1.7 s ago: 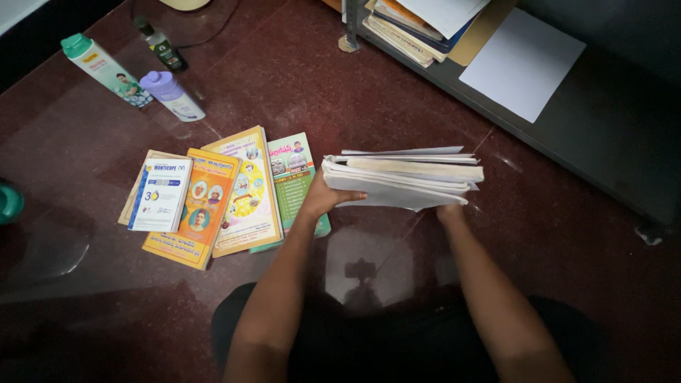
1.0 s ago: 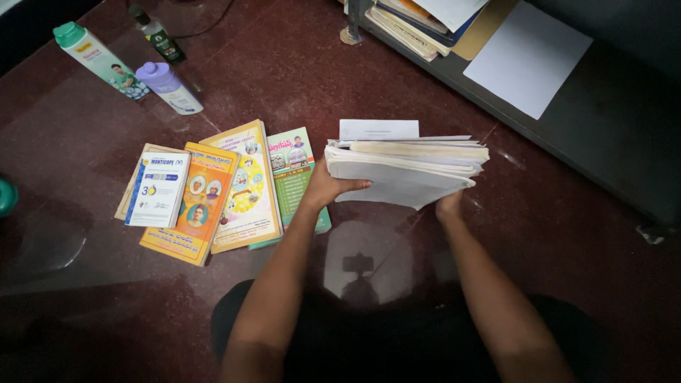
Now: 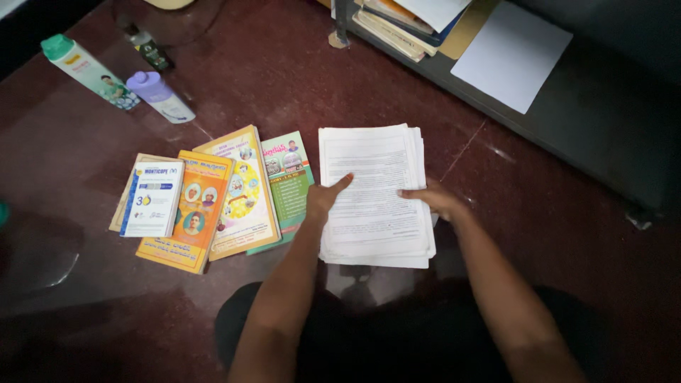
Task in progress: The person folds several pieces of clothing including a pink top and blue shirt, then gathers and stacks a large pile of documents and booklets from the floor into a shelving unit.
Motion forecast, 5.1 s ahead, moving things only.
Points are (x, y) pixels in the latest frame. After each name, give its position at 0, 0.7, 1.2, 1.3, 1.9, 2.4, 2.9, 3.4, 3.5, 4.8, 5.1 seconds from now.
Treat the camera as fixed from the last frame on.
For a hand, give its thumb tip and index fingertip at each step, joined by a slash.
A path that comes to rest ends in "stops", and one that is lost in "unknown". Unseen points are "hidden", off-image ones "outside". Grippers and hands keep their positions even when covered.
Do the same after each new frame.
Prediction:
thick stack of white papers: (375, 196) (389, 183) (392, 189) (393, 190) (395, 185) (379, 173) (380, 178) (379, 181) (387, 190) (412, 191) (398, 181)
left hand: (351, 178)/(340, 190) (341, 171)/(344, 162) (344, 177)/(345, 166) (344, 178)/(346, 167) (344, 167)/(345, 160) (352, 175)/(350, 165) (346, 177)/(347, 168) (350, 180)/(348, 167) (359, 183)/(355, 171) (373, 204)/(367, 187) (363, 192)/(360, 177)
right hand: (399, 194)/(401, 180) (425, 167)/(426, 162) (431, 175)/(421, 170) (434, 174)/(423, 171) (424, 171)/(427, 159) (416, 172)/(418, 164) (436, 162)/(422, 166) (429, 190)/(416, 152) (417, 187)/(417, 167) (489, 158)/(441, 164) (441, 168)/(408, 177)

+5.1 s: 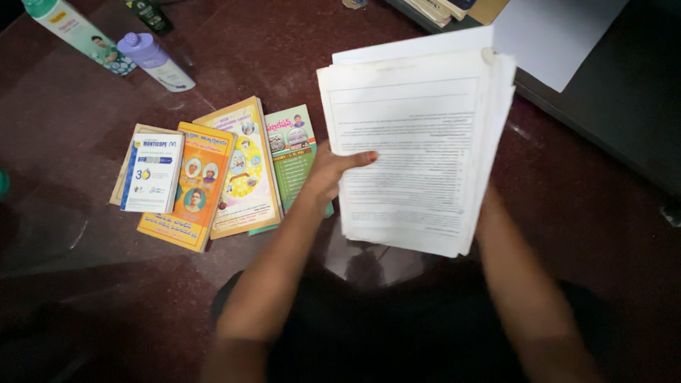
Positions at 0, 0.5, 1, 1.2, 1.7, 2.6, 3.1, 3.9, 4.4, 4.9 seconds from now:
thick stack of white papers: (413, 147) (404, 177) (391, 169) (391, 183) (403, 158) (645, 100) (650, 91) (648, 78) (640, 82) (640, 82)
green book: (292, 162) (292, 162) (292, 162) (292, 162) (292, 162) (292, 162) (292, 162) (292, 162) (292, 162) (320, 149)
booklet with yellow circle design: (244, 167) (244, 167) (244, 167) (244, 167) (244, 167) (244, 167) (244, 167) (244, 167) (244, 167) (251, 144)
left hand: (374, 159)/(371, 141) (372, 164)/(368, 152) (367, 165)/(346, 141) (370, 168)/(350, 155) (380, 165)/(376, 149) (643, 145)/(679, 70) (648, 115)/outside (642, 88)/(672, 22) (437, 86)/(422, 26) (302, 136)/(263, 128)
right hand: (461, 133)/(423, 142) (431, 153)/(409, 163) (415, 176)/(422, 165) (410, 175)/(419, 166) (439, 169)/(432, 170) outside outside outside (487, 97)/(523, 45) (332, 131)/(351, 111)

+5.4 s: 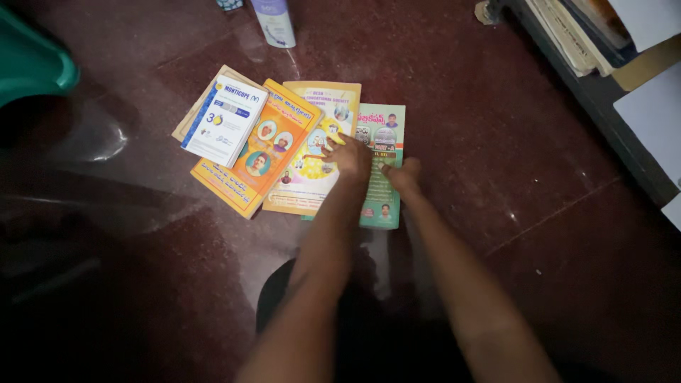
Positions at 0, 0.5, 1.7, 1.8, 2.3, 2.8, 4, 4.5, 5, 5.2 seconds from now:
green book: (378, 166) (467, 200) (514, 229) (510, 224) (503, 216) (507, 218) (507, 218) (508, 219) (511, 212) (504, 212)
booklet with yellow circle design: (313, 149) (417, 163) (475, 200) (475, 194) (418, 168) (427, 171) (415, 176) stops
left hand: (364, 145)/(338, 133) (456, 186)/(445, 168) (432, 208)/(429, 200) (428, 204)/(422, 194) (378, 184)/(366, 175) (409, 183)/(395, 169) (467, 232)/(446, 203) (472, 228)/(455, 206) (472, 219)/(456, 200) (471, 224)/(464, 209)
right hand: (383, 167)/(389, 168) (465, 195)/(470, 195) (507, 224)/(493, 222) (509, 224)/(496, 224) (532, 230)/(522, 230) (519, 231)/(524, 229) (492, 241)/(509, 223) (445, 255)/(483, 228) (515, 244)/(520, 236) (517, 243)/(520, 239)

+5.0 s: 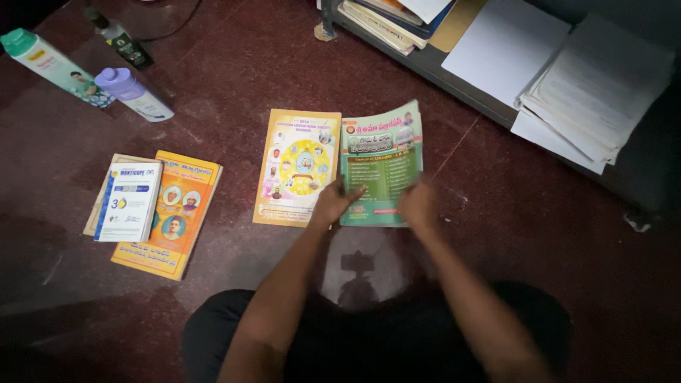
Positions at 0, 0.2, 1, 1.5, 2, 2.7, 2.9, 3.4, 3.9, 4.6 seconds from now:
green book: (380, 168) (382, 171) (375, 153) (500, 77) (511, 67) (546, 38) (535, 41) (524, 37) stops
booklet with yellow circle design: (298, 167) (298, 167) (298, 167) (298, 167) (298, 167) (298, 167) (298, 167) (298, 167) (313, 167) (345, 158)
left hand: (358, 186)/(348, 179) (359, 190)/(354, 183) (348, 179)/(346, 167) (369, 151)/(375, 140) (434, 181)/(417, 159) (455, 127)/(462, 97) (445, 137)/(453, 103) (367, 172)/(352, 131) (302, 195)/(283, 176) (317, 168)/(314, 154)
right hand: (405, 192)/(409, 185) (417, 193)/(420, 189) (407, 182)/(400, 176) (505, 124)/(507, 113) (480, 138)/(515, 107) (501, 97)/(508, 70) (495, 97)/(503, 70) (417, 160)/(427, 140) (357, 204)/(359, 192) (381, 200)/(381, 187)

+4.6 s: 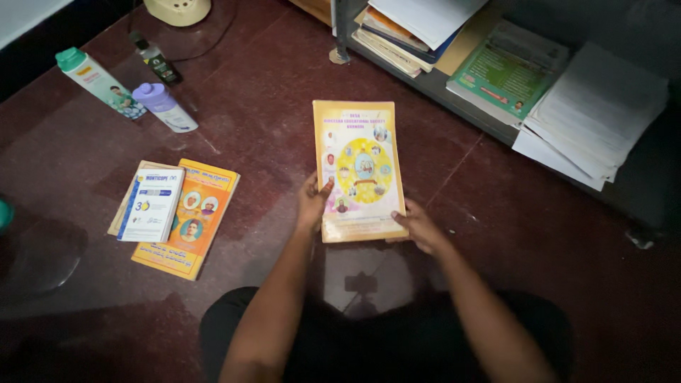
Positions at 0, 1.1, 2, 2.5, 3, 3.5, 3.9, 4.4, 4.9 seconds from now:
booklet with yellow circle design: (360, 170) (481, 112) (497, 96) (500, 90) (508, 84) stops
orange book with small Monticope notepads: (172, 214) (172, 214) (172, 214) (172, 214) (172, 214) (172, 214) (195, 221) (253, 218) (270, 217)
left hand: (333, 180)/(330, 168) (405, 218)/(398, 198) (466, 143)/(471, 109) (491, 129)/(488, 85) (432, 173)/(430, 126) (284, 204)/(259, 165) (240, 227)/(210, 213) (286, 218)/(272, 216) (254, 217)/(214, 204)
right hand: (393, 211)/(393, 200) (493, 165)/(505, 154) (505, 139)/(520, 113) (510, 113)/(536, 96) (442, 176)/(457, 143) (321, 206)/(323, 171) (288, 238)/(286, 213) (297, 222)/(300, 215) (312, 211)/(312, 213)

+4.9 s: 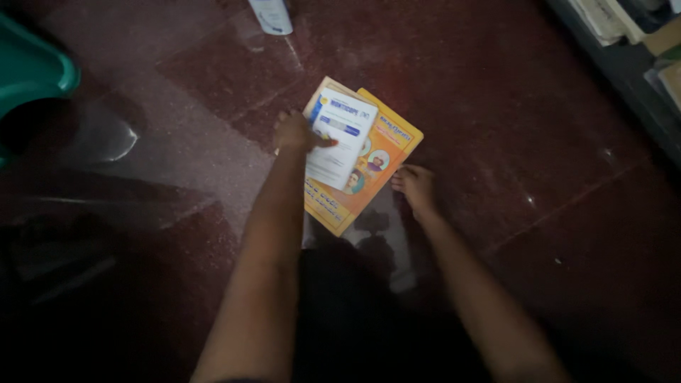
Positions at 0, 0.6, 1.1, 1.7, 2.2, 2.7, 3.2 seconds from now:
orange book with small Monticope notepads: (346, 151) (427, 203) (481, 203) (534, 192) (508, 173) (523, 172) (575, 166)
left hand: (336, 149)/(295, 113) (427, 201)/(385, 176) (487, 205)/(479, 187) (521, 206)/(512, 181) (503, 179)/(497, 175) (508, 182)/(494, 160) (539, 211)/(497, 153)
right hand: (401, 167)/(396, 168) (457, 211)/(454, 203) (498, 224)/(518, 211) (539, 220)/(566, 213) (540, 242)/(546, 217) (547, 233)/(553, 214) (589, 235)/(602, 214)

